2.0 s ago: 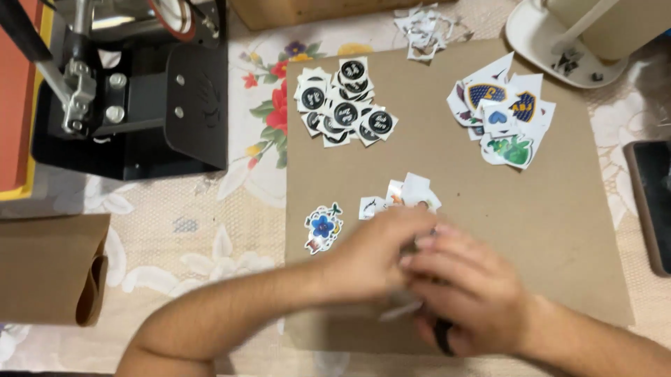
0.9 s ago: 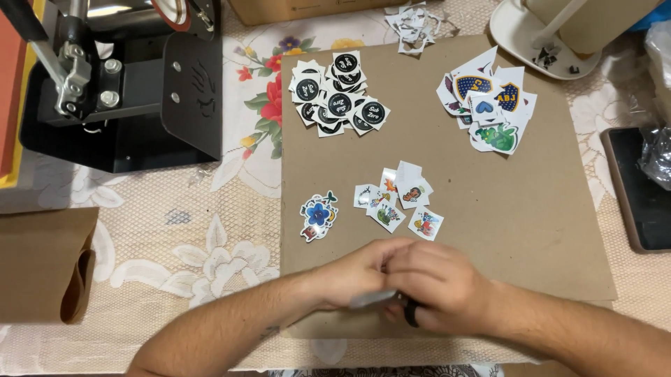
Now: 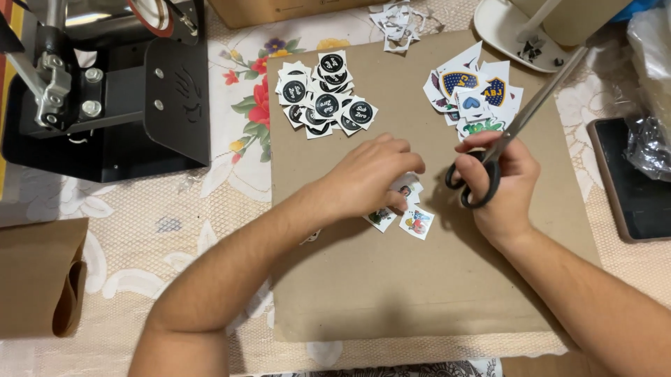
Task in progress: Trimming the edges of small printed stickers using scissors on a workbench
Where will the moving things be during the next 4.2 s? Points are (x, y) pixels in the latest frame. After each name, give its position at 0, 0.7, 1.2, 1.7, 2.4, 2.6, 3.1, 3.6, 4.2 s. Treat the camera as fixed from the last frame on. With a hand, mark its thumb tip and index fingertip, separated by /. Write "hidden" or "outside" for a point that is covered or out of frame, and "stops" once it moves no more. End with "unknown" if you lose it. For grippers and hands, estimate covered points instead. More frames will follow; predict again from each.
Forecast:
black-handled scissors: (497, 150) (476, 149) (463, 158) (450, 167) (451, 160) (511, 152) outside outside (450, 137)
cartoon angel sticker: (406, 190) (408, 152) (411, 175) (409, 178) (402, 169) (392, 162) (355, 139) (357, 145) (366, 164)
left hand: (405, 203)/(418, 173) (404, 158)/(401, 151) (406, 162)/(404, 164) (419, 180)/(411, 166) (408, 176)/(405, 168) (404, 167)/(399, 159) (360, 138)/(355, 128) (360, 144)/(356, 140) (368, 176)/(377, 160)
right hand: (457, 154)/(470, 143) (424, 180)/(445, 131) (418, 182)/(432, 175) (412, 182)/(426, 174) (416, 174)/(429, 161) (500, 154)/(510, 134) outside (652, 130)/outside (406, 176)/(425, 155)

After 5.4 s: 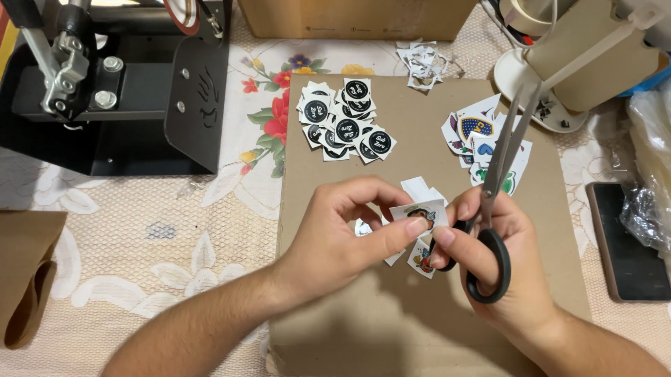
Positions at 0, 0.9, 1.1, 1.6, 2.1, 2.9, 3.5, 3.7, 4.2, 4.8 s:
black-handled scissors: (488, 201) (486, 195) (489, 196) (453, 236) (450, 230) (451, 229) (447, 231) (447, 233) (448, 233) (441, 240)
cartoon angel sticker: (420, 217) (418, 214) (418, 215) (433, 184) (437, 189) (434, 191) (426, 192) (424, 195) (425, 193) (415, 198)
left hand: (419, 223)/(415, 217) (417, 224)/(421, 221) (420, 223)/(421, 217) (439, 189)/(434, 203) (443, 194)/(425, 217) (440, 195)/(418, 221) (433, 195)/(400, 217) (430, 200)/(407, 212) (432, 202)/(408, 218) (420, 206)/(401, 211)
right hand: (440, 231)/(466, 219) (438, 227)/(458, 216) (436, 229)/(458, 219) (411, 266)/(431, 256) (407, 251)/(432, 251) (411, 246)/(432, 246) (414, 251)/(431, 254) (415, 254)/(430, 260) (414, 255)/(432, 263) (412, 265)/(431, 269)

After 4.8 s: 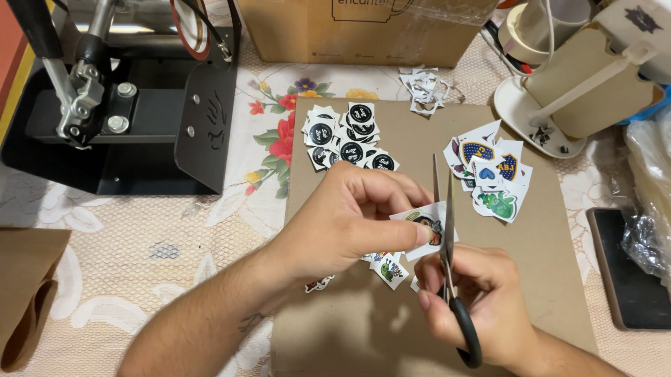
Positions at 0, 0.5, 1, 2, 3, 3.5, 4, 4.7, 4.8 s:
black-handled scissors: (447, 268) (451, 270) (454, 269) (470, 257) (467, 272) (458, 284) (465, 255) (470, 257) (470, 259)
cartoon angel sticker: (423, 229) (426, 238) (427, 237) (451, 228) (434, 240) (425, 260) (444, 204) (451, 221) (449, 222)
left hand: (427, 237)/(408, 241) (432, 245)/(417, 253) (434, 245)/(418, 249) (453, 230)/(454, 244) (434, 247)/(434, 242) (420, 268)/(422, 257) (442, 222)/(448, 234) (452, 233)/(443, 261) (442, 239)/(444, 233)
right hand: (418, 293)/(437, 297) (423, 293)/(437, 296) (424, 292)/(441, 298) (434, 276)/(450, 282) (442, 292)/(459, 306) (450, 313)/(474, 327) (429, 279)/(454, 290) (436, 282)/(455, 286) (440, 286)/(457, 287)

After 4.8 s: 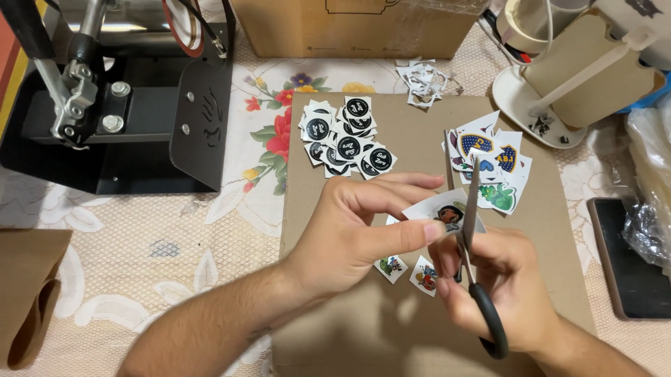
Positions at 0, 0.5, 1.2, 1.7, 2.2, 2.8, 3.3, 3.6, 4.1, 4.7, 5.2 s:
black-handled scissors: (467, 251) (464, 265) (465, 262) (468, 254) (467, 253) (467, 258) (468, 262) (469, 259) stops
cartoon angel sticker: (443, 215) (439, 226) (445, 223) (445, 222) (441, 223) (439, 231) (438, 233) (443, 234) (455, 236) (450, 227) (439, 218)
left hand: (436, 232)/(438, 226) (433, 241)/(424, 241) (437, 226)/(436, 218) (438, 224)/(435, 221) (434, 223)/(431, 217) (435, 232)/(430, 229) (436, 234)/(428, 234) (440, 237)/(434, 231) (450, 242)/(443, 245) (443, 233)/(440, 230) (433, 217)/(428, 215)
right hand: (437, 278)/(454, 279) (442, 292)/(461, 298) (439, 289)/(458, 292) (439, 281)/(458, 284) (436, 280)/(457, 285) (435, 283)/(454, 287) (438, 286)/(458, 294) (436, 282)/(457, 288) (440, 275)/(456, 283) (442, 278)/(461, 283) (440, 281)/(461, 287)

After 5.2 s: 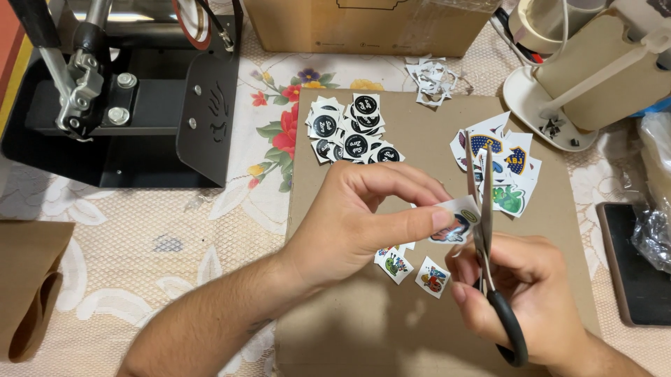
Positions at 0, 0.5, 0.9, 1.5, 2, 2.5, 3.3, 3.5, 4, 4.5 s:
black-handled scissors: (484, 260) (477, 264) (476, 265) (512, 253) (520, 245) (541, 255) (527, 262) (527, 267) (515, 281) (526, 245)
cartoon angel sticker: (455, 222) (441, 218) (438, 217) (482, 204) (526, 200) (546, 224) (524, 218) (515, 218) (493, 221) (534, 188)
left hand: (449, 220)/(443, 218) (443, 211)/(437, 208) (442, 209)/(435, 206) (426, 53)/(458, 80) (539, 210)/(531, 240) (558, 235)/(543, 277) (531, 232)/(522, 233) (520, 236)/(508, 230) (501, 247)/(486, 228) (516, 205)/(516, 211)
right hand: (451, 285)/(472, 291) (446, 288)/(470, 298) (445, 290)/(467, 300) (467, 286)/(491, 293) (471, 273)/(493, 282) (490, 278)/(509, 288) (484, 288)/(506, 295) (486, 292)/(505, 299) (487, 303)/(506, 314) (475, 267)/(501, 283)

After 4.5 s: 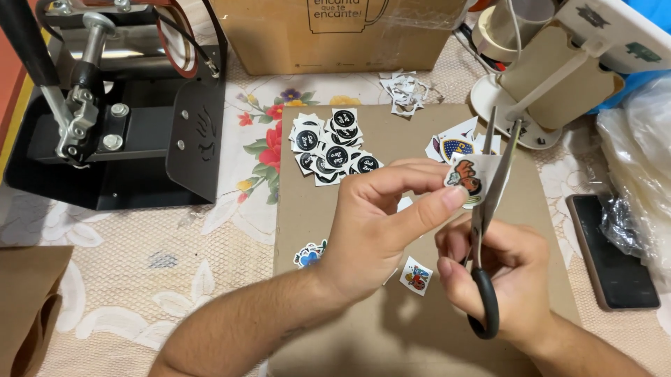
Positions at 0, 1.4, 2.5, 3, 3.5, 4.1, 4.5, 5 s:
black-handled scissors: (479, 232) (479, 251) (485, 238) (486, 252) (495, 233) (491, 235) (494, 241) (492, 245)
cartoon angel sticker: (469, 179) (461, 204) (467, 199) (459, 207) (482, 188) (478, 203) (478, 205) (473, 209)
left hand: (456, 195)/(457, 201) (451, 217)/(448, 214) (458, 213)/(451, 214) (449, 223)/(439, 229) (467, 213)/(465, 200) (468, 212)/(471, 207) (468, 212)/(470, 205) (464, 216)/(463, 210)
right hand: (438, 257)/(461, 269) (446, 280)/(466, 277) (449, 265)/(470, 270) (451, 277)/(471, 282) (451, 258)/(476, 273) (451, 260)/(468, 263) (454, 262)/(474, 270) (455, 269)/(475, 272)

